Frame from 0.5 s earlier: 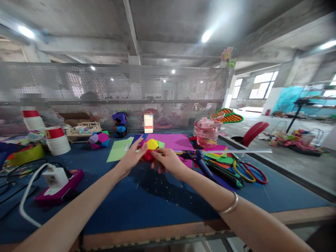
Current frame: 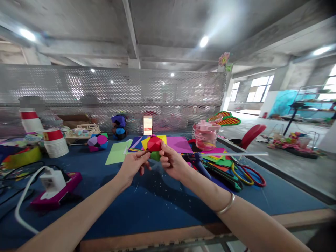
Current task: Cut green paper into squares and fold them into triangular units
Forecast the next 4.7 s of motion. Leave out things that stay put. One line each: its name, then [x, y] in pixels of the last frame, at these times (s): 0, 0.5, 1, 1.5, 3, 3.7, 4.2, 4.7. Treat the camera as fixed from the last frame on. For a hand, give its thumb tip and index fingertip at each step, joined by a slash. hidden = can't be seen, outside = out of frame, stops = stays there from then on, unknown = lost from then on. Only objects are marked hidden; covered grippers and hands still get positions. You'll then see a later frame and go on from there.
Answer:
red, yellow, green and magenta origami ball: [154, 147] [150, 147] [149, 151] [155, 147] [152, 155] [152, 154] [152, 155] [149, 158]
left hand: [155, 153]/[154, 157] [150, 146]/[150, 158] [153, 149]/[148, 167] unknown
right hand: [157, 140]/[163, 149] [150, 149]/[155, 157] [148, 152]/[152, 163] [157, 143]/[160, 152] [163, 141]/[154, 140] [161, 142]/[156, 142] [158, 141]/[152, 149] unknown

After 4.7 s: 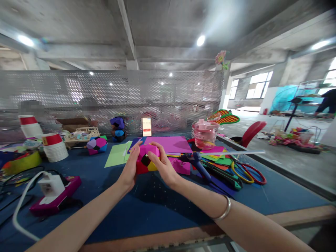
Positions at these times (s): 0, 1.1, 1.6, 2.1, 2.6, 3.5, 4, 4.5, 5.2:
left hand: [141, 145]/[142, 142] [141, 148]/[145, 146] [142, 148]/[147, 145] [155, 168]/[145, 138] [154, 164]/[142, 137] [153, 154]/[150, 148] [154, 155]/[151, 149] [139, 143]/[145, 148] [152, 165]/[147, 148]

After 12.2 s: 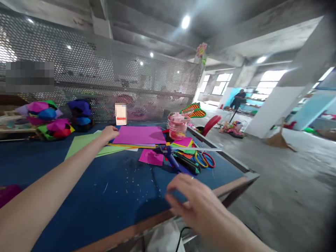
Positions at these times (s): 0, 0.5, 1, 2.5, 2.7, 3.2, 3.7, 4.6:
dark blue hot glue gun: [167, 153] [167, 150] [225, 140] [219, 150] stops
small magenta paper square: [151, 157] [151, 157] [153, 156] [153, 157] [154, 156] [153, 155] [155, 149] [143, 162]
left hand: [121, 130]/[118, 128] [145, 150]/[145, 148] [150, 156]/[150, 153] [145, 153]/[145, 152] [146, 157]/[147, 151] [146, 157]/[146, 150] [148, 142]/[147, 138] [144, 137]/[144, 137]
right hand: [167, 195]/[166, 196] [168, 160]/[171, 160] [220, 148]/[222, 153] [191, 159]/[189, 162] [169, 156]/[168, 157] [159, 152]/[156, 149] [163, 145]/[159, 144] [146, 158]/[149, 157]

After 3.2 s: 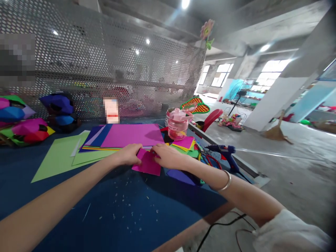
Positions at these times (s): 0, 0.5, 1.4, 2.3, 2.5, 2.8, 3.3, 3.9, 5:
small magenta paper square: [148, 162] [151, 154] [138, 170] [143, 161] [144, 155] [130, 185] [121, 171] [152, 161] [154, 186]
left hand: [140, 163]/[140, 155] [141, 147]/[140, 141] [135, 142]/[135, 141] [136, 145]/[136, 143] [136, 145]/[136, 143] [134, 144]/[134, 143] [131, 146]/[132, 143] [130, 147]/[131, 144] [140, 150]/[141, 147]
right hand: [155, 157]/[152, 154] [160, 148]/[155, 147] [140, 165]/[144, 164] [147, 157]/[145, 154] [149, 156]/[147, 154] [138, 175]/[135, 175] [125, 166]/[125, 167] [153, 161]/[152, 160] [152, 193]/[156, 197]

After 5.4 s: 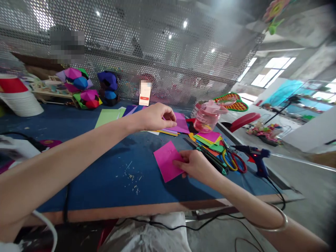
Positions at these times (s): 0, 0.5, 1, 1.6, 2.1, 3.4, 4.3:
small magenta paper square: [169, 161] [148, 162] [141, 146] [104, 185] [116, 190] [111, 150] [138, 185]
left hand: [176, 125]/[175, 124] [176, 124]/[176, 122] [178, 125]/[177, 123] [178, 126]/[176, 123] [180, 126]/[178, 123] [166, 124]/[166, 122] [179, 132]/[176, 129]
right hand: [171, 163]/[176, 168] [155, 163]/[158, 167] [146, 146]/[146, 151] [116, 180]/[121, 186] [134, 192]/[131, 194] [112, 146]/[116, 146] [156, 182]/[152, 183]

